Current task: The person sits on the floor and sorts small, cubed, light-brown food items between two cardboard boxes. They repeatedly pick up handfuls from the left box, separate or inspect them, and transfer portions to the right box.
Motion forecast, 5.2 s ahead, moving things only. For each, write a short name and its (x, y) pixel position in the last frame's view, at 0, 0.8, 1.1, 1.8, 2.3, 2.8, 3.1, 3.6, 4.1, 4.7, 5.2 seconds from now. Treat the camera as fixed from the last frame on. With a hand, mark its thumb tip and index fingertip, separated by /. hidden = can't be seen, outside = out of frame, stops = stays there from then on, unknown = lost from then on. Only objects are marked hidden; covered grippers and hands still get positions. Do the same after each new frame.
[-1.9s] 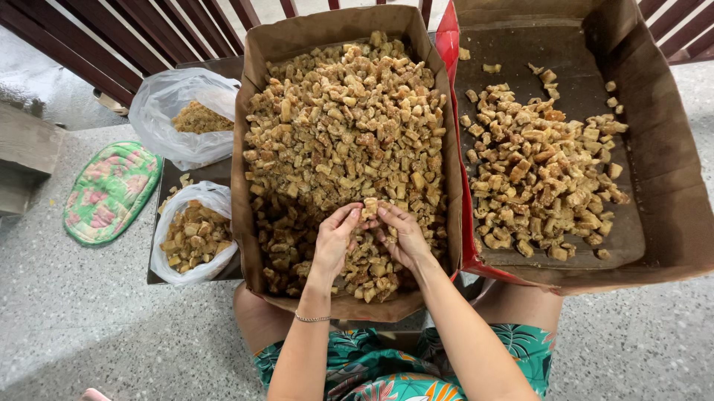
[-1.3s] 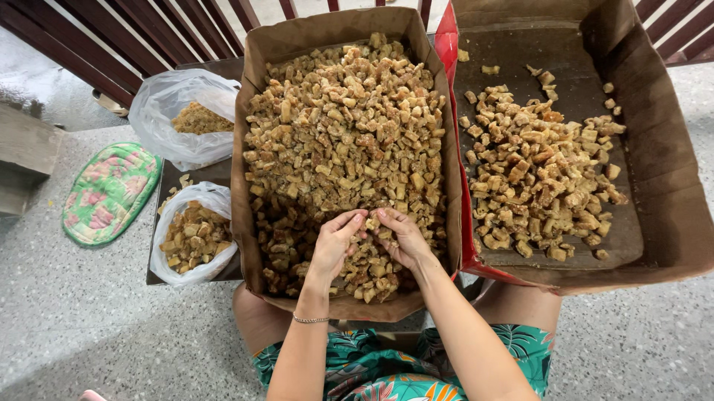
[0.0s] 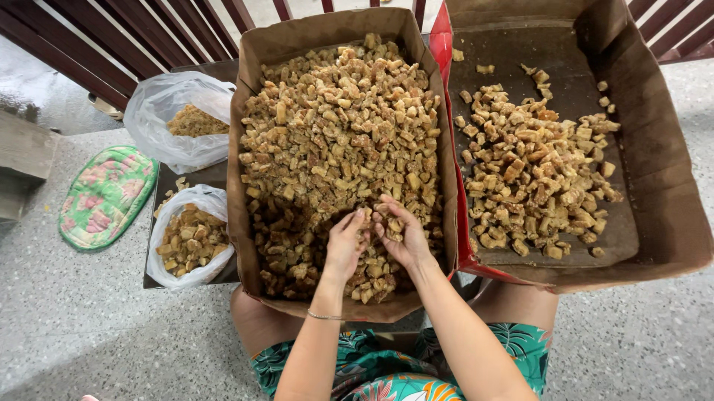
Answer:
handful of light-brown food cubes: (388, 224) (386, 226) (388, 224) (550, 144) hidden hidden hidden hidden hidden hidden hidden
handful of light-brown food cubes: hidden hidden hidden hidden (355, 224) (370, 220) (373, 220) (395, 220) (397, 220) (390, 225) (396, 219)
left hand: (360, 212)/(369, 212) (358, 185)/(379, 184) (347, 186)/(362, 178) (387, 239)/(369, 201) (344, 214)/(359, 218) (365, 217)/(367, 214) (363, 217)/(373, 216) (339, 216)/(328, 197) (307, 246)/(285, 234) (379, 233)/(377, 200) (396, 230)/(389, 214)
right hand: (395, 205)/(385, 198) (400, 201)/(375, 199) (404, 201)/(377, 196) (588, 111)/(609, 111) (401, 198)/(391, 197) (380, 212)/(370, 207) (385, 207)/(373, 211) (404, 196)/(391, 202) (405, 198)/(395, 202) (406, 196)/(382, 200) (420, 195)/(388, 197)

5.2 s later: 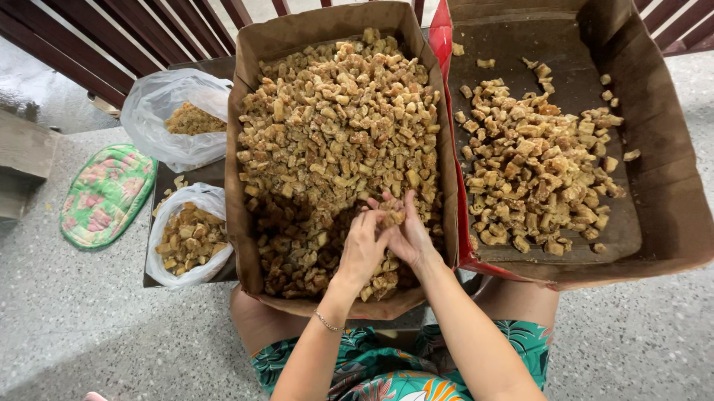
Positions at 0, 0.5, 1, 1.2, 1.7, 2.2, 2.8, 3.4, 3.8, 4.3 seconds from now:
handful of light-brown food cubes: (392, 216) (380, 220) (391, 215) (389, 214) (410, 218) (416, 211) (387, 219) (385, 223) (389, 219) (384, 223)
left hand: (391, 227)/(384, 211) (364, 205)/(364, 210) (344, 204)/(362, 210) (357, 204)/(368, 204) (343, 193)/(346, 182) (365, 261)/(353, 240) (353, 202)/(368, 202) (370, 207)/(375, 195) (318, 200)/(333, 197) (356, 227)/(364, 190)
right hand: (415, 191)/(383, 194) (384, 203)/(377, 207) (398, 198)/(381, 195) (405, 196)/(382, 194) (427, 189)/(405, 191) (433, 190)/(415, 184) (407, 191)/(383, 187) (401, 190)/(375, 186) (406, 189)/(385, 191) (393, 194)/(368, 194)

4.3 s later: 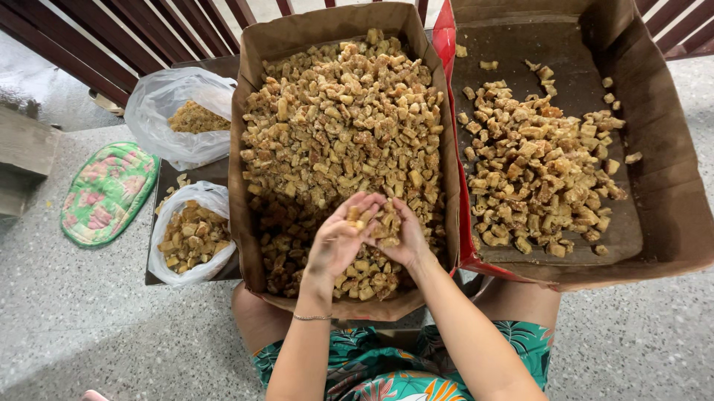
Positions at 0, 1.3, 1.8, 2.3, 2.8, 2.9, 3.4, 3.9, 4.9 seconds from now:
small light-brown food piece: hidden hidden hidden hidden (365, 214) (342, 213) (175, 189) hidden hidden
left hand: (360, 228)/(368, 192) (345, 202)/(357, 204) (391, 206)/(399, 201) (378, 224)/(382, 210) (357, 215)/(362, 209) (334, 216)/(335, 210) (169, 186)/(166, 185) (280, 225)/(274, 215) (365, 293)/(354, 266)
right hand: (395, 196)/(371, 196) (399, 196)/(381, 199) (407, 195)/(381, 197) (412, 191)/(374, 190) (410, 192)/(376, 189) (411, 193)/(380, 189) (419, 198)/(392, 194) (400, 193)/(384, 193) (457, 150)/(450, 157)

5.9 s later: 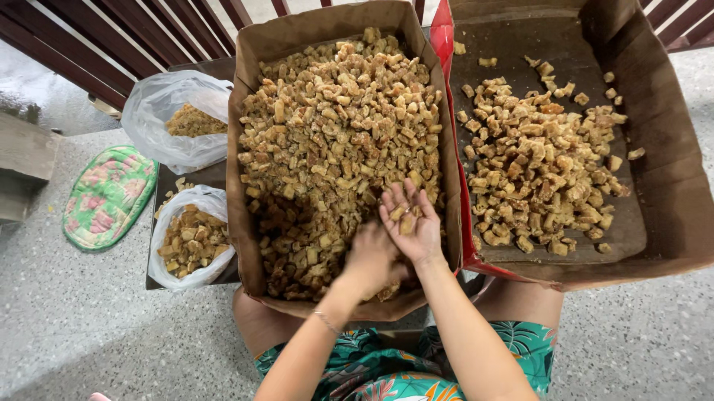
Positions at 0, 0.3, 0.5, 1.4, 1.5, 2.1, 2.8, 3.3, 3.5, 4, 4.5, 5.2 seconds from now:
handful of light-brown food cubes: (406, 218) (410, 220) (401, 220) (385, 226) (384, 226) (385, 227) (384, 227) (385, 224) (382, 226) (380, 230) (390, 218) (540, 154)
light-brown food cube: hidden hidden hidden hidden hidden hidden (368, 212) (361, 206) (362, 207) (363, 209) (201, 234) hidden
left hand: (397, 270)/(396, 235) (361, 282)/(361, 242) (342, 243)/(336, 229) (369, 207)/(368, 188) (377, 201)/(381, 195) (345, 200)/(350, 180) (368, 220)/(367, 198) (351, 202)/(364, 200) (350, 204)/(364, 204) (357, 203)/(363, 200) (210, 230)/(194, 224) (364, 256)/(359, 237)
right hand: (424, 191)/(407, 181) (434, 192)/(413, 185) (431, 191)/(405, 187) (400, 192)/(372, 199) (400, 194)/(371, 199) (387, 202)/(376, 204) (380, 209)/(371, 201) (381, 213)/(377, 202) (380, 209)/(374, 205) (377, 209)/(371, 206) (401, 199)/(386, 190) (542, 138)/(563, 127)

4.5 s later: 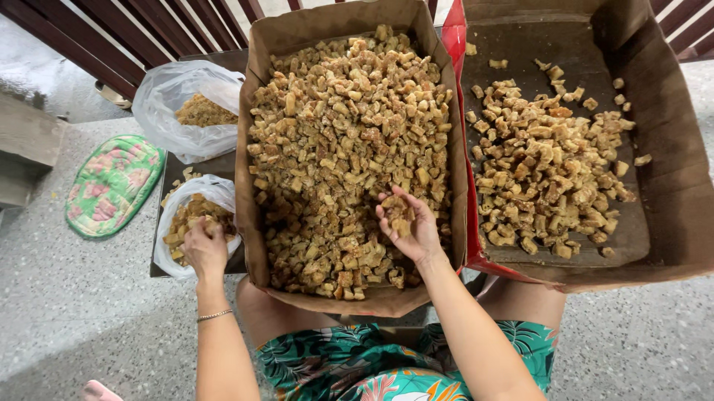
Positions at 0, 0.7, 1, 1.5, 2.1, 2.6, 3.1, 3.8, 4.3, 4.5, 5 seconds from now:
handful of light-brown food cubes: (398, 216) (552, 156) hidden hidden hidden hidden hidden hidden hidden hidden hidden
handful of light-brown food cubes: hidden (358, 239) (369, 220) (364, 219) (362, 225) (372, 227) (365, 220) (362, 212) (366, 217) (371, 218) (390, 215)
left hand: (219, 222)/(203, 216) (370, 253)/(366, 234) (361, 213)/(370, 210) (365, 216)/(366, 210) (370, 216)/(372, 211) (370, 214)/(376, 207) (365, 208)/(371, 204) (362, 204)/(364, 196) (375, 210)/(370, 202) (378, 211)/(370, 205) (359, 202)/(366, 201)
right hand: (409, 197)/(395, 188) (555, 140)/(577, 129) (402, 182)/(396, 186) (384, 206)/(380, 198) (377, 210)/(373, 207) (382, 208)/(383, 203) (388, 201)/(380, 202) (395, 193)/(391, 208) (382, 207)/(379, 207) (383, 206)/(379, 202) (399, 195)/(385, 194)

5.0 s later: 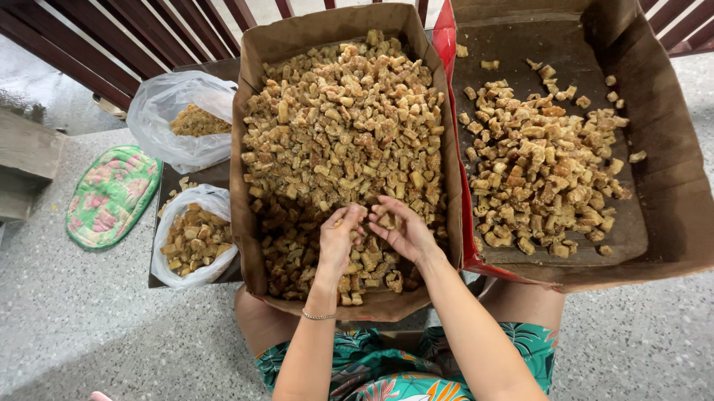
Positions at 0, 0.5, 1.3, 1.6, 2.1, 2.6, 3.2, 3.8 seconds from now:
handful of light-brown food cubes: (385, 221) (380, 221) (376, 227) (382, 228) (386, 226) (391, 221) (502, 167) hidden
left hand: (354, 208)/(361, 207) (356, 209)/(369, 202) (339, 202)/(363, 198) (369, 215)/(370, 206) (347, 204)/(357, 204) (365, 216)/(370, 199) (363, 296)/(331, 251) (383, 237)/(373, 212)
right hand: (393, 200)/(380, 199) (405, 191)/(387, 204) (371, 217)/(365, 214) (382, 208)/(373, 210) (387, 202)/(376, 203) (401, 196)/(385, 197) (521, 136)/(511, 139) (402, 197)/(386, 199)

